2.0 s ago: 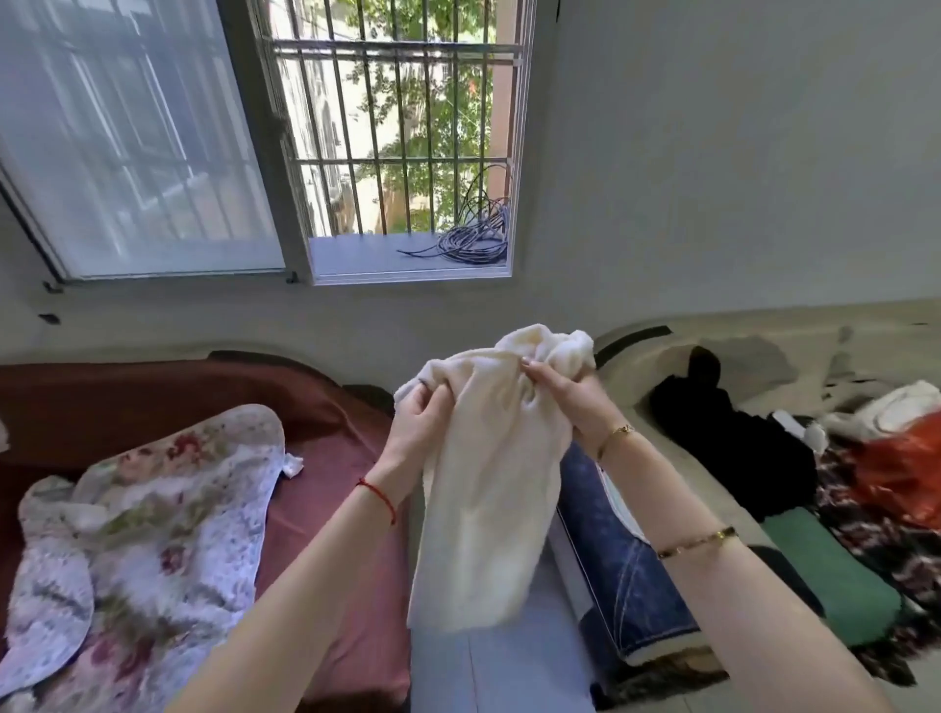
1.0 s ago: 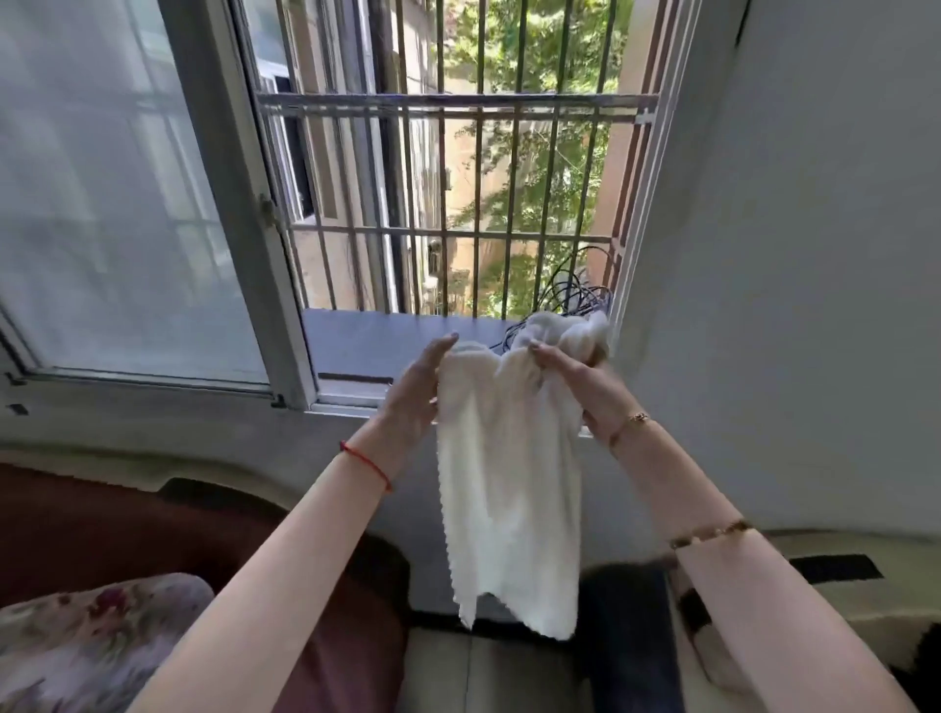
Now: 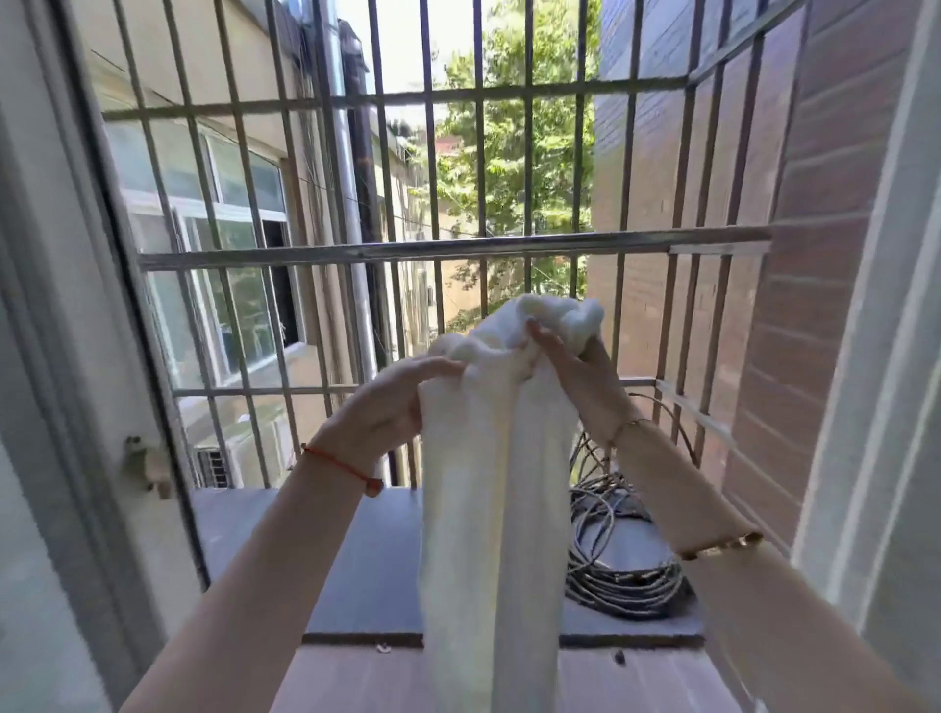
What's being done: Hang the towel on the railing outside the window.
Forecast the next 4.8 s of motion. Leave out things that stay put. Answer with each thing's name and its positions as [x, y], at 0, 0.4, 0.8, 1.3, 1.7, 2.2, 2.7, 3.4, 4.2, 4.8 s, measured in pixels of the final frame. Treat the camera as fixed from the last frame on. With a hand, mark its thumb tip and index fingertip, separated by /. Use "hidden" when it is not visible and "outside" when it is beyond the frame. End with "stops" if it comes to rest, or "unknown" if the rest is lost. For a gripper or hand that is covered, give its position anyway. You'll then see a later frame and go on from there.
cream towel: [497, 500] [497, 335] [511, 318] [505, 318] [508, 329] [500, 339] [513, 342] [507, 353] [503, 363] [504, 361]
left hand: [471, 372]/[487, 361] [466, 209]/[470, 192] [467, 179]/[457, 169] [438, 215]/[430, 206] [419, 206]/[404, 202] [405, 203]/[393, 202] [403, 202]/[393, 203] [409, 237]/[383, 240] [416, 295]/[412, 295] [410, 259]/[399, 262]
right hand: [530, 323]/[526, 325] [526, 175]/[526, 181] [536, 154]/[540, 172] [541, 203]/[559, 217] [569, 181]/[585, 199] [578, 189]/[591, 192] [602, 200]/[626, 186] [605, 231]/[615, 222] [597, 269]/[597, 275] [601, 233]/[615, 238]

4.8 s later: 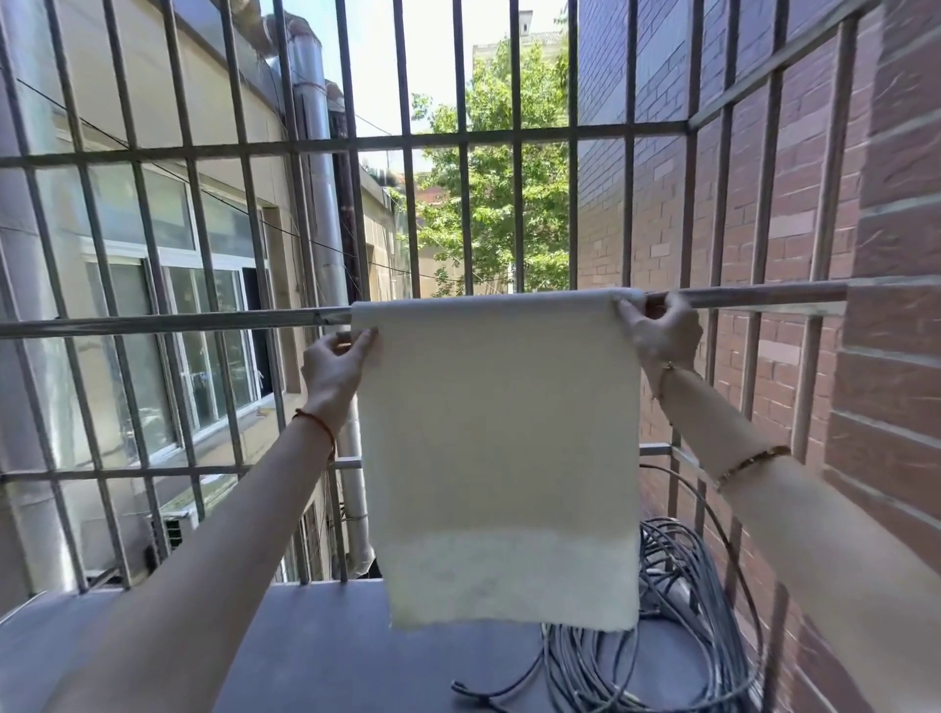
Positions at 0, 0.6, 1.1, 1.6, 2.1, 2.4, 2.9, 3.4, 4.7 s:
cream towel: [503, 459] [498, 434] [507, 423] [499, 414] [497, 422] [494, 422] [495, 418] [495, 422] [494, 415]
left hand: [378, 328]/[365, 330] [378, 371]/[377, 375] [380, 310]/[361, 321] [404, 390]/[385, 394] [407, 487]/[399, 489] [403, 508]/[394, 517] [403, 530]/[394, 532] [384, 542]/[377, 543] [371, 595]/[368, 576]
right hand: [621, 294]/[638, 298] [616, 335]/[617, 349] [613, 272]/[631, 276] [635, 320]/[655, 334] [593, 485]/[604, 473] [598, 506]/[614, 524] [602, 521]/[603, 526] [607, 520]/[651, 554] [636, 576]/[651, 557]

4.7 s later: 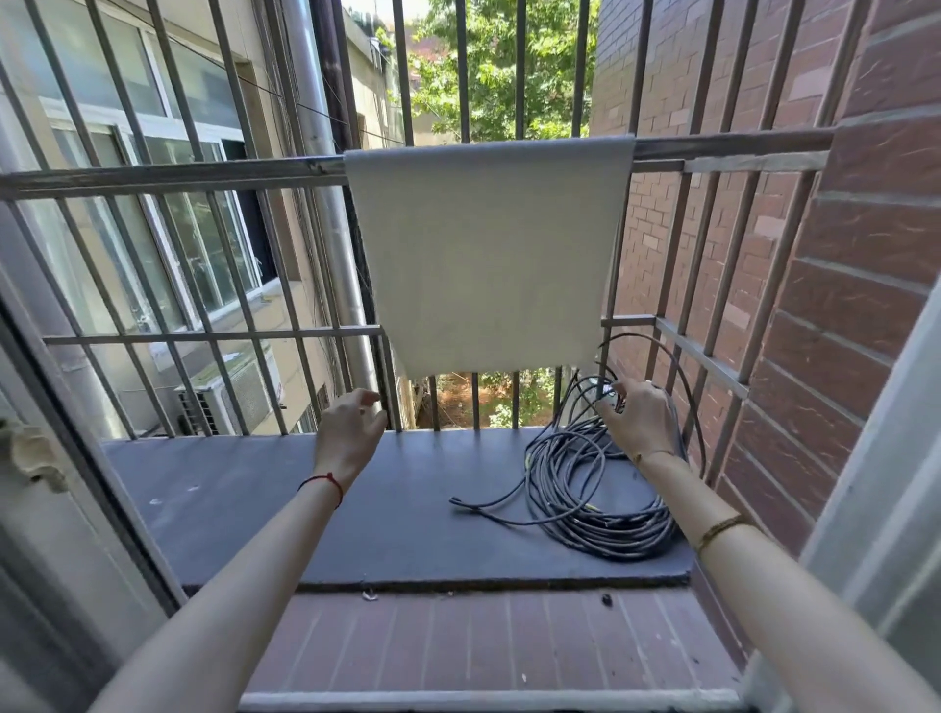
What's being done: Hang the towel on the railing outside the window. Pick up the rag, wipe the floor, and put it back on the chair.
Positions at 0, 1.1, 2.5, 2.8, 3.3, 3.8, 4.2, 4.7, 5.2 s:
left hand: [380, 414]/[377, 401] outside unknown
right hand: [601, 402]/[616, 389] outside/[582, 645] unknown

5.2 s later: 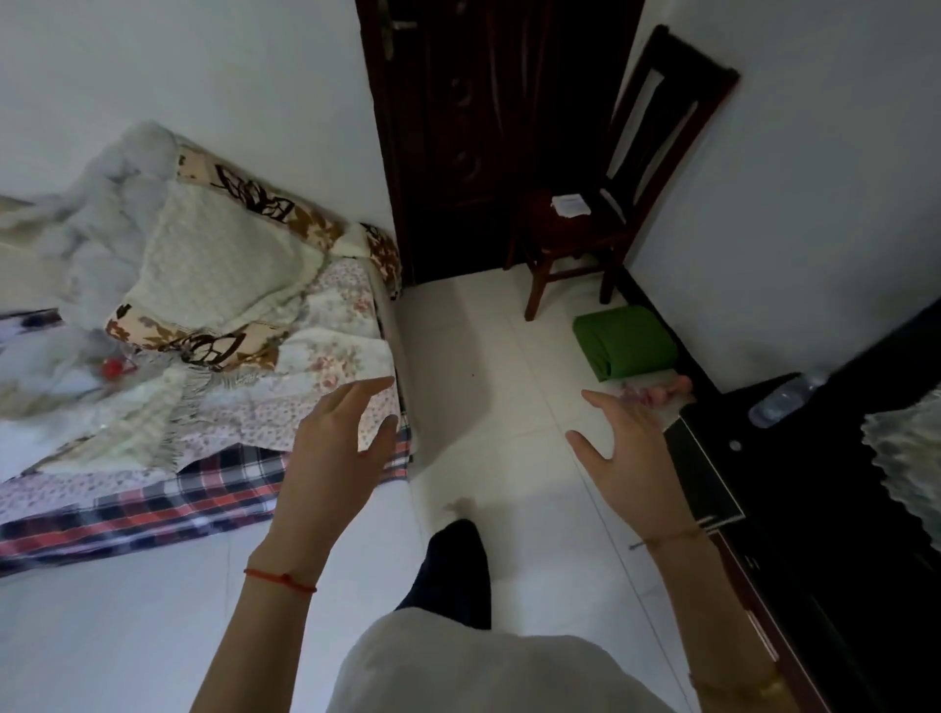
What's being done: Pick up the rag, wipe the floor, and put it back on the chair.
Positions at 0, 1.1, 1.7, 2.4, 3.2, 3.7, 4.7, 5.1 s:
folded checked rag: [570, 206] [570, 206] [570, 206] [570, 206] [571, 203] [591, 131] [547, 151] [519, 204]
left hand: [391, 424]/[392, 383] [495, 80]/[500, 66] [531, 42]/[539, 34] [570, 136]/[574, 135] [562, 193]/[561, 194] [580, 121]/[583, 121] [551, 133]/[558, 142] [527, 184]/[532, 195]
right hand: [570, 437]/[583, 397] [581, 120]/[592, 110] [583, 93]/[597, 91] [597, 161]/[605, 163] [582, 205]/[588, 210] [605, 131]/[601, 141] [548, 155]/[550, 165] [513, 210]/[517, 218]

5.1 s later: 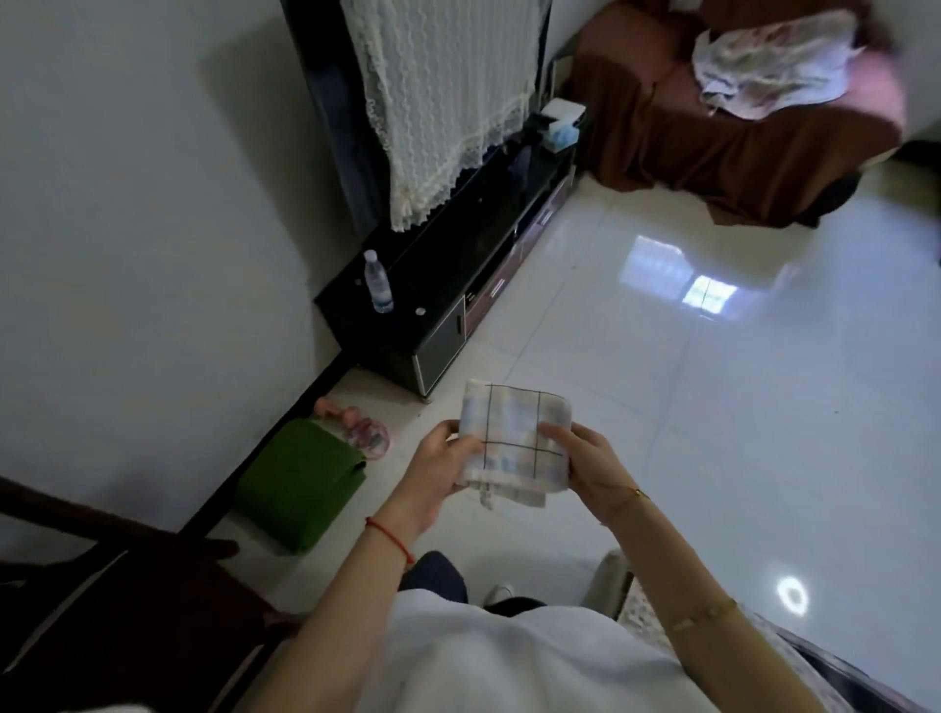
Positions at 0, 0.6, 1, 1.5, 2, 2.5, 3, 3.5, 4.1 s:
folded checked rag: [515, 440] [624, 286] [645, 196] [623, 160] [623, 127] [668, 162] [691, 171] [626, 240] [582, 324]
left hand: [483, 447]/[487, 435] [614, 274]/[611, 269] [633, 190]/[630, 186] [614, 157]/[611, 152] [620, 127]/[609, 127] [671, 165]/[660, 167] [695, 172]/[687, 172] [629, 242]/[623, 248] [582, 331]/[585, 337]
right hand: [542, 429]/[533, 431] [646, 278]/[638, 279] [663, 188]/[659, 185] [635, 151]/[631, 155] [628, 116]/[619, 116] [669, 149]/[663, 155] [688, 158]/[684, 165] [626, 229]/[625, 233] [582, 317]/[581, 318]

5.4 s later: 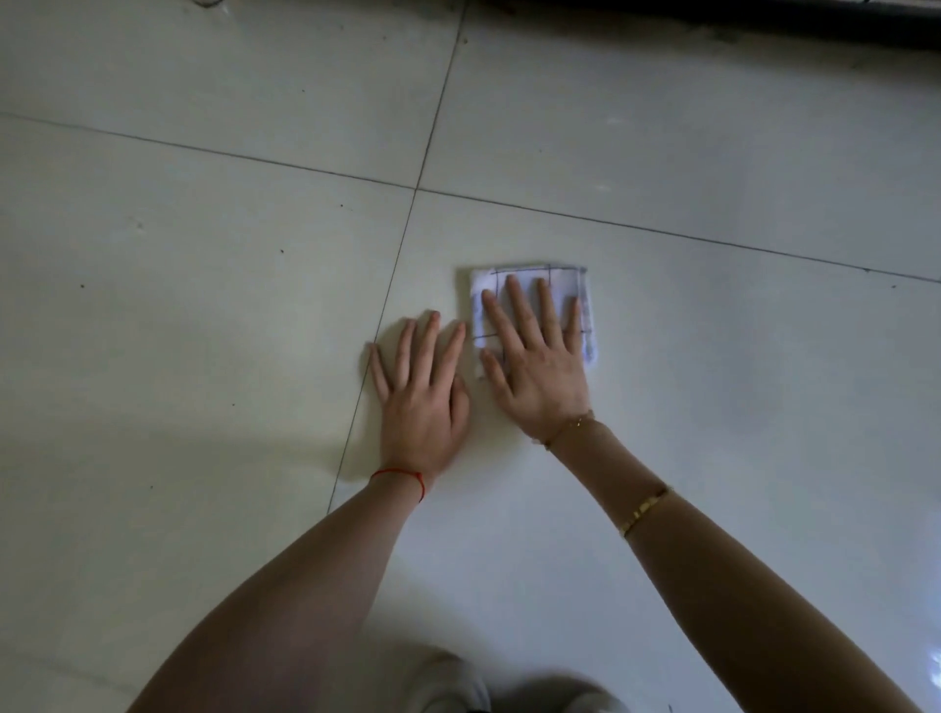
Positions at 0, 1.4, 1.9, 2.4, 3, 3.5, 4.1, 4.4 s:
folded checked rag: [532, 318] [458, 234] [506, 197] [519, 257] [581, 427] [660, 341] [790, 301] [671, 311]
left hand: [453, 380]/[456, 328] [407, 390]/[395, 344] [405, 390]/[395, 343] [405, 390]/[392, 343] [444, 397]/[443, 352] [531, 385]/[535, 337] stops
right hand: [487, 351]/[495, 297] [426, 264]/[417, 213] [466, 218]/[468, 169] [483, 283]/[480, 234] [539, 452]/[545, 395] [615, 360]/[630, 306] [733, 302]/[774, 256] [626, 328]/[638, 276]

